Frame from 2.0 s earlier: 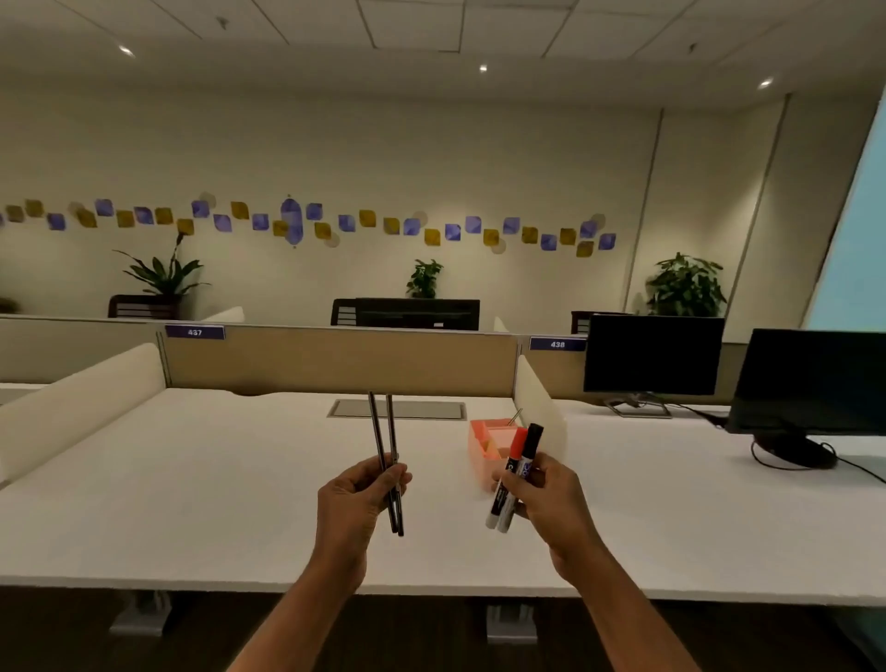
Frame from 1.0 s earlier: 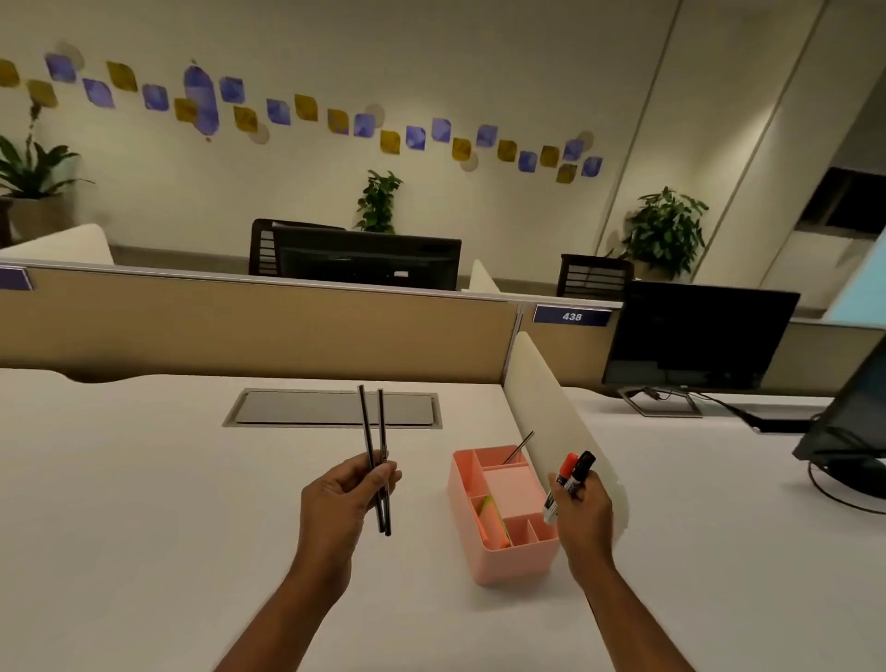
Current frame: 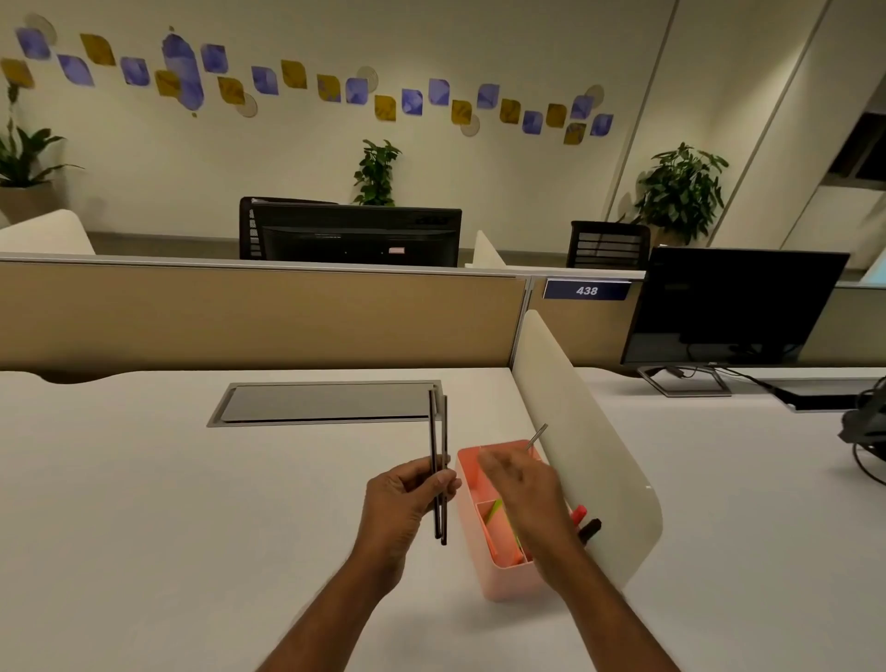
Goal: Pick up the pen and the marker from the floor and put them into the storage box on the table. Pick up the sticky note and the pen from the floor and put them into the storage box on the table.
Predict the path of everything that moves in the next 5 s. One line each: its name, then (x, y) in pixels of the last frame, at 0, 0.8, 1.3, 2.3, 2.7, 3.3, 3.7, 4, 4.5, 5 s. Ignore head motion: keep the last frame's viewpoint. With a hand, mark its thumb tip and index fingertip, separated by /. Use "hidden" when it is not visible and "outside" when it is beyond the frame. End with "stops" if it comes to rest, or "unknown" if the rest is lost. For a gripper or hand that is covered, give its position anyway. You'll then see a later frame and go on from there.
pair of thin black pens: (439, 467) (524, 404) (510, 434) (535, 449) stops
left hand: (447, 477)/(448, 462) (409, 433)/(400, 407) (374, 430)/(350, 389) outside unknown
right hand: (484, 454)/(479, 450) (518, 396)/(517, 398) (504, 428)/(505, 430) (379, 649)/(417, 555) unknown

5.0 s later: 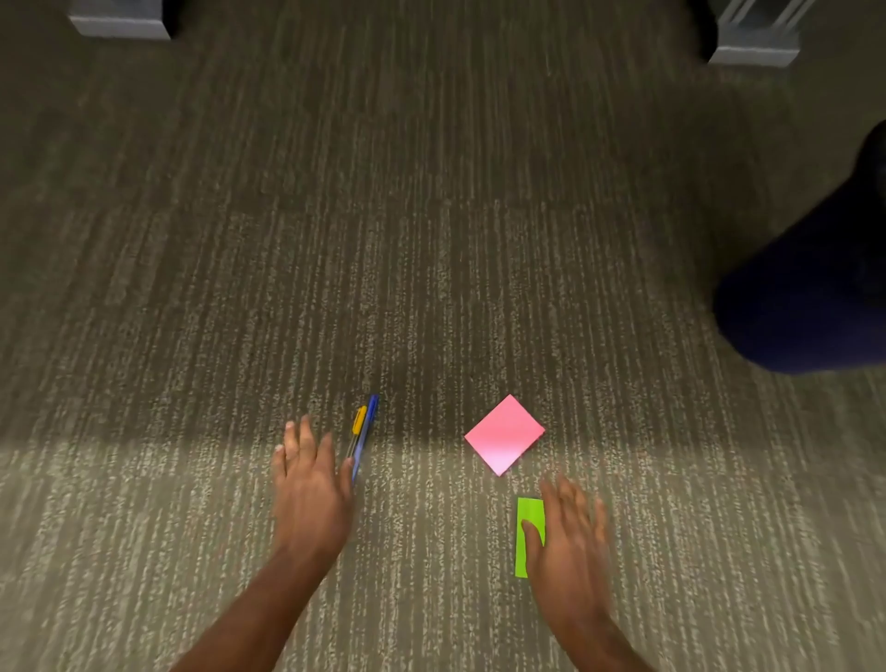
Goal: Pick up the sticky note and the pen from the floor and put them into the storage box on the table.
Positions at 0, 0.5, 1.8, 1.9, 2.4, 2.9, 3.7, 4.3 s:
yellow and blue capped pens: (360, 438) (360, 440) (375, 417) (377, 417) (438, 382) hidden hidden hidden
green sticky note pad: (533, 536) (540, 539) (503, 432) (502, 434) (504, 415) hidden hidden hidden
pink sticky note pad: (504, 435) (504, 435) (482, 449) (480, 449) (495, 448) hidden hidden hidden
left hand: (345, 460)/(324, 437) (363, 468)/(342, 464) (374, 447)/(369, 451) (374, 448)/(370, 452) (433, 420)/(434, 418) unknown
right hand: (530, 512)/(547, 493) (525, 545)/(572, 519) (490, 445)/(542, 416) (491, 446)/(531, 425) (509, 424)/(518, 423) unknown

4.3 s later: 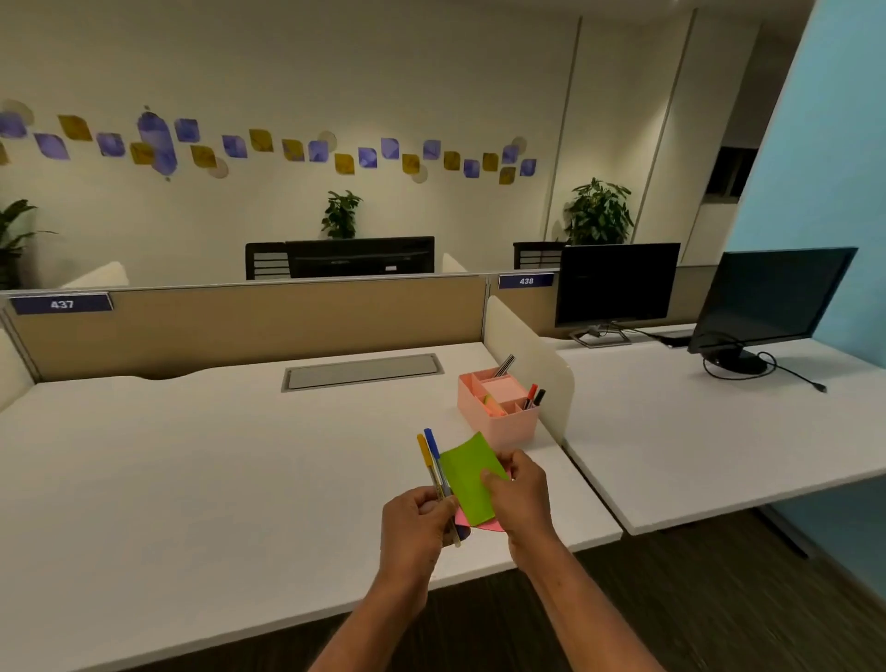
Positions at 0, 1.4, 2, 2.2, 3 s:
yellow and blue capped pens: (440, 486) (436, 380) (426, 383) (428, 383) (449, 371)
green sticky note pad: (473, 478) (510, 377) (489, 390) (490, 395) hidden
pink sticky note pad: (478, 511) (503, 358) (494, 383) (496, 391) hidden
left hand: (455, 495)/(461, 498) (442, 386)/(443, 385) (433, 389)/(433, 386) (435, 388)/(433, 386) (448, 380)/(450, 378)
right hand: (487, 469)/(488, 455) (520, 373)/(516, 376) (494, 392)/(496, 396) (492, 399)/(499, 402) (445, 366)/(443, 368)

